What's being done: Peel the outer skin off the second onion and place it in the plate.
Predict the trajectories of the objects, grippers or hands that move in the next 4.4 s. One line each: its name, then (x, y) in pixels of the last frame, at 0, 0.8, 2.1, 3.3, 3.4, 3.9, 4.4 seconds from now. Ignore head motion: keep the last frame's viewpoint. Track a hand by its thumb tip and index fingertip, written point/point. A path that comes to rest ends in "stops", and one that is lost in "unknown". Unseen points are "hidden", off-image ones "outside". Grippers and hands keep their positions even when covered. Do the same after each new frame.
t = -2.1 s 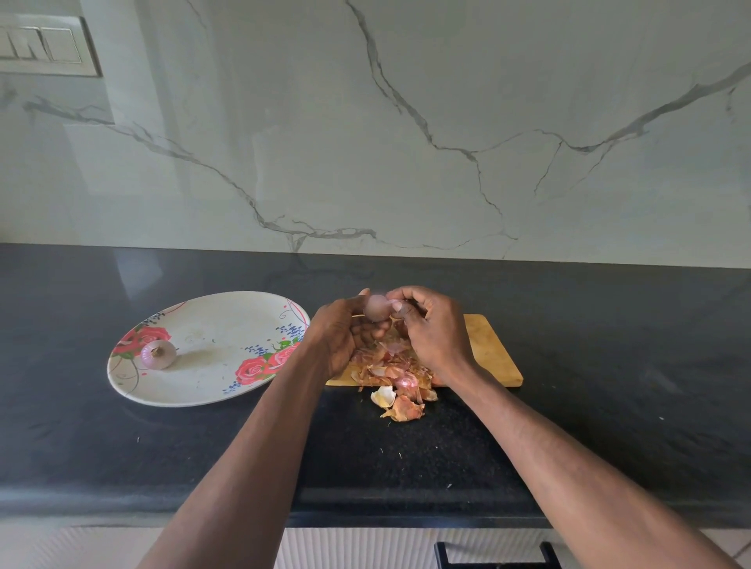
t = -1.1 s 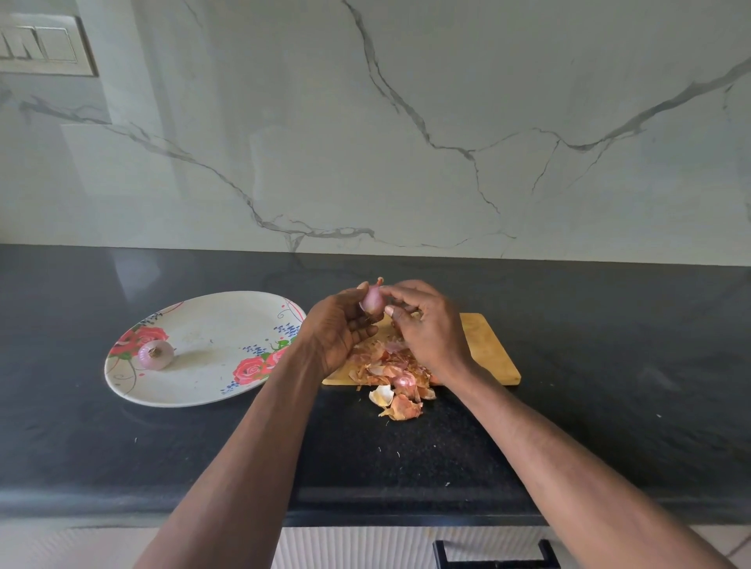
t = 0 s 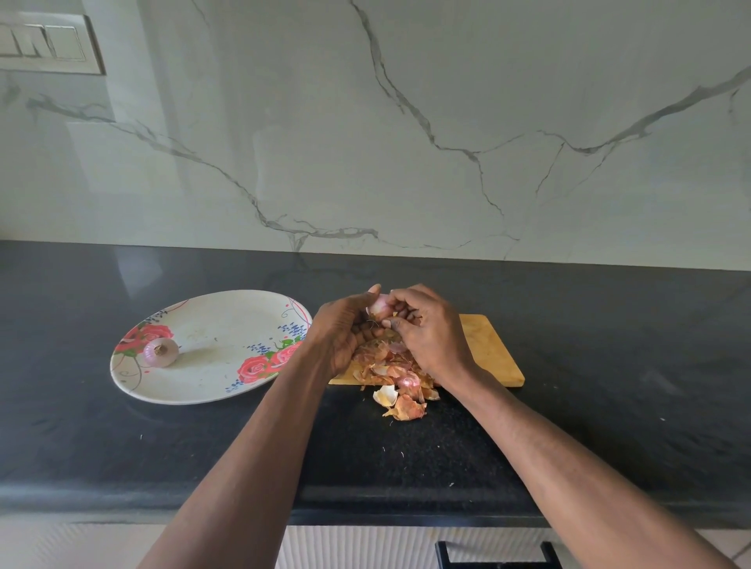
small pink onion: (381, 306) (382, 304) (386, 290) (388, 301) (388, 301) (356, 289) (386, 296)
left hand: (383, 294)/(384, 305) (384, 298)/(387, 303) (382, 301)/(381, 282) (390, 299)/(384, 301) (388, 299)/(384, 299) (353, 289)/(349, 285) (381, 295)/(385, 298)
right hand: (385, 323)/(386, 298) (394, 312)/(394, 309) (382, 302)/(394, 301) (407, 304)/(404, 307) (407, 307)/(403, 310) (401, 315)/(394, 319) (395, 307)/(398, 324)

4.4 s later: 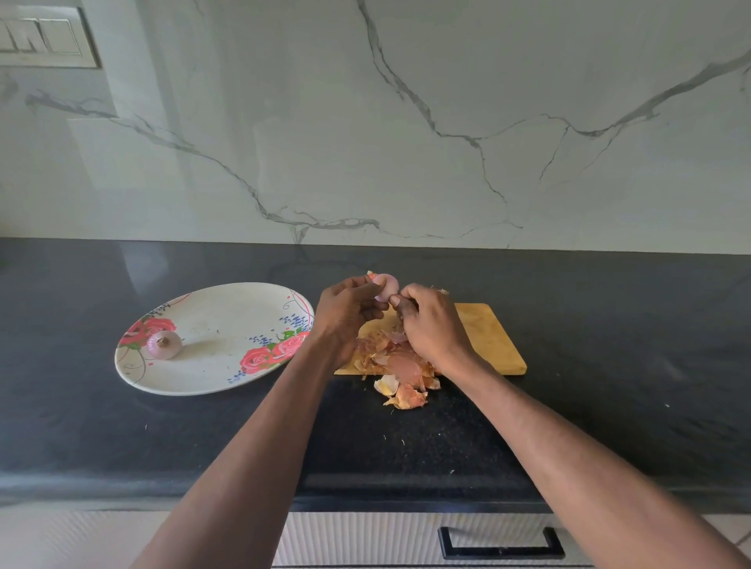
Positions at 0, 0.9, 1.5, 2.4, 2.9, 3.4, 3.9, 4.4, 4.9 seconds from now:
small pink onion: (386, 286) (383, 285) (389, 279) (385, 280) (389, 279) (373, 275) (386, 282) (392, 295) (385, 285)
left hand: (381, 285)/(385, 288) (378, 285)/(378, 284) (387, 281)/(376, 278) (382, 283)/(384, 265) (388, 282)/(390, 273) (363, 273)/(372, 272) (380, 278)/(386, 273) (402, 303)/(394, 289) (390, 286)/(389, 277)
right hand: (395, 297)/(399, 313) (391, 286)/(395, 305) (405, 286)/(399, 301) (399, 292)/(399, 300) (402, 294)/(399, 298) (405, 295)/(417, 318) (394, 291)/(396, 307) (405, 283)/(401, 293) (431, 261)/(427, 294)

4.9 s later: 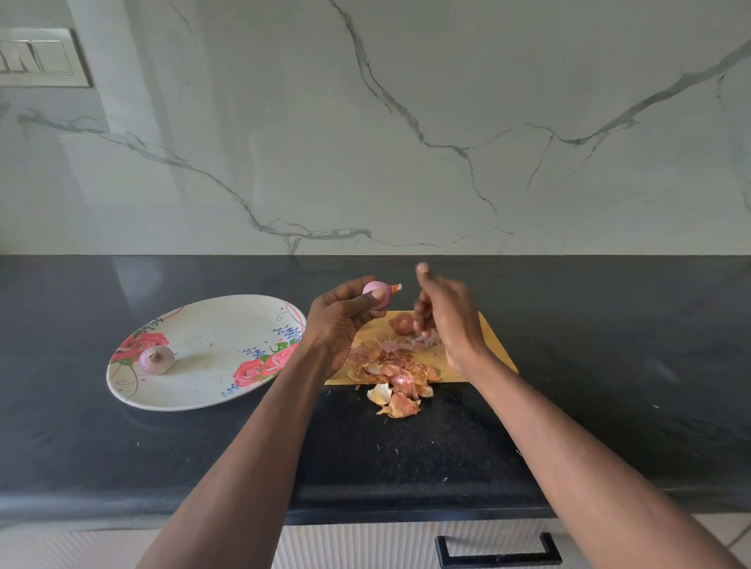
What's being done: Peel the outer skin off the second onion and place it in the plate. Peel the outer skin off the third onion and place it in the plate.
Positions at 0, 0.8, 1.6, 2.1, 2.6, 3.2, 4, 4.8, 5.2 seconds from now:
small pink onion: (377, 294) (389, 300) (386, 301) (356, 287) (365, 294) (365, 287) (151, 312) (145, 347) (151, 341)
left hand: (381, 295)/(380, 286) (381, 298)/(392, 297) (387, 296)/(394, 298) (347, 277)/(369, 293) (360, 270)/(376, 300) (366, 287)/(366, 281) (158, 321)/(147, 302) (156, 327)/(141, 314) (241, 286)/(243, 277)
right hand: (421, 270)/(418, 302) (409, 290)/(398, 297) (407, 298)/(400, 301) (418, 290)/(423, 290) (389, 293)/(387, 300) (426, 278)/(417, 304) (252, 320)/(241, 326) (253, 325)/(246, 331) (291, 306)/(282, 301)

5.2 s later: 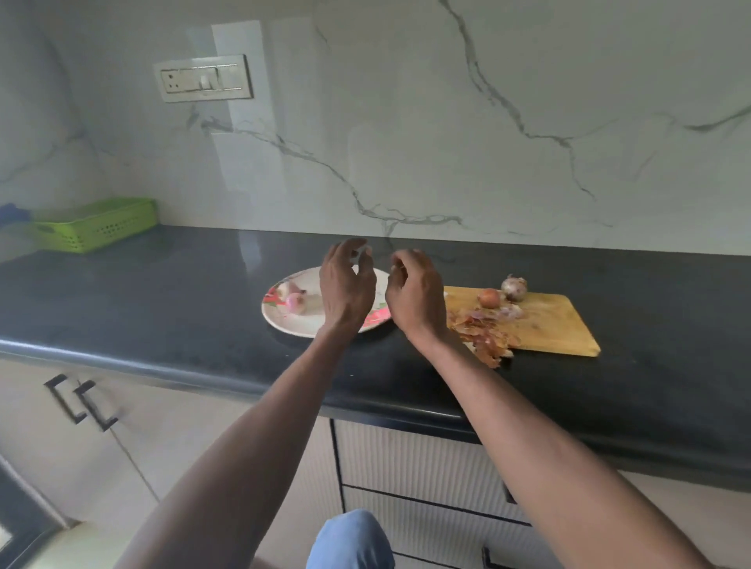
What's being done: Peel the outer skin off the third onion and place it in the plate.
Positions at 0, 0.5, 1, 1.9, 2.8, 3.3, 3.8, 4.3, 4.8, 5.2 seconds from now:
brownish-purple onion: (514, 287) (514, 287) (517, 285) (485, 258) (485, 276) (491, 272) (485, 270) stops
left hand: (364, 251)/(365, 245) (488, 282)/(486, 267) (476, 266)/(476, 267) (477, 268)/(482, 251) (473, 267)/(482, 277) (477, 276)/(488, 268) (479, 274)/(485, 265) (467, 266)/(476, 259) (469, 276)/(479, 260) (473, 273)/(477, 259)
right hand: (400, 270)/(394, 266) (546, 273)/(535, 271) (514, 294)/(502, 278) (495, 269)/(497, 254) (491, 280)/(491, 267) (505, 268)/(495, 275) (495, 271)/(495, 265) (502, 276)/(498, 277) (495, 275)/(496, 270) (498, 274)/(496, 277)

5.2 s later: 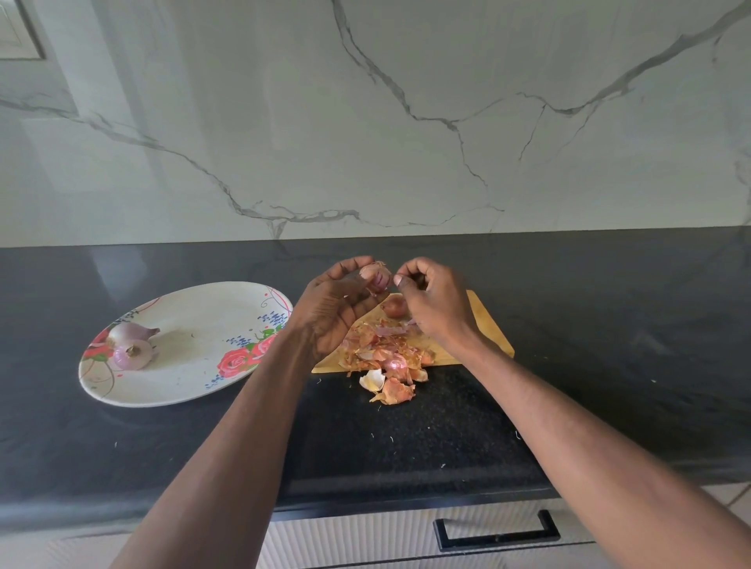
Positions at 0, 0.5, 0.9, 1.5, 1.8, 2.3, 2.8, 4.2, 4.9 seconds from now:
left hand: (369, 281)/(373, 264) (367, 276)/(372, 268) (375, 283)/(385, 273) (379, 291)/(390, 278) (382, 283)/(389, 274) (373, 279)/(384, 272) (373, 282)/(386, 279) (365, 272)/(375, 280) (357, 271)/(369, 261)
right hand: (398, 279)/(396, 282) (394, 279)/(391, 276) (397, 275)/(396, 278) (400, 285)/(401, 290) (403, 283)/(410, 289) (393, 283)/(392, 268) (397, 284)/(395, 285) (388, 286)/(385, 283) (386, 285)/(386, 262)

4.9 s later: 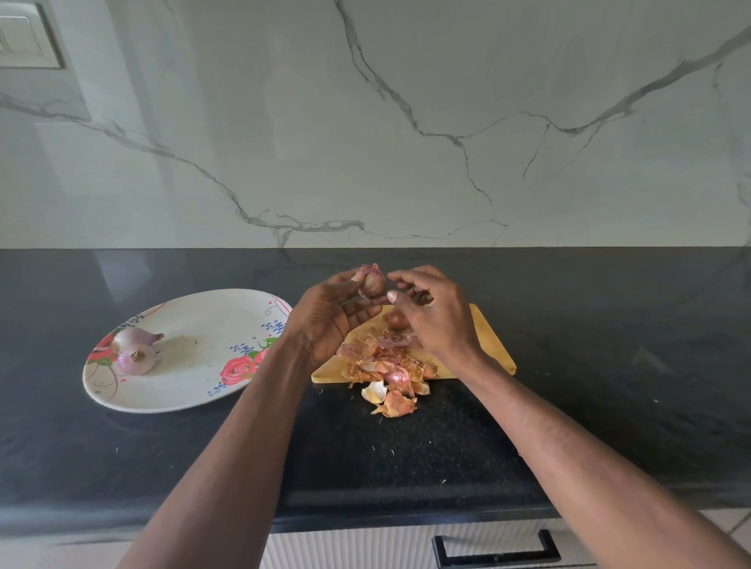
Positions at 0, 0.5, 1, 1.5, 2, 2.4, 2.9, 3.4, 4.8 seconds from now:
left hand: (362, 283)/(374, 273) (374, 294)/(380, 284) (373, 283)/(382, 292) (356, 277)/(368, 283) (376, 291)/(387, 283) (379, 291)/(388, 286) (372, 288)/(381, 283) (369, 289)/(378, 284) (365, 281)/(371, 272)
right hand: (390, 297)/(391, 275) (396, 297)/(391, 288) (398, 296)/(397, 296) (402, 304)/(394, 295) (398, 296)/(395, 278) (390, 296)/(393, 283) (392, 296)/(391, 274) (393, 301)/(391, 302) (397, 289)/(392, 282)

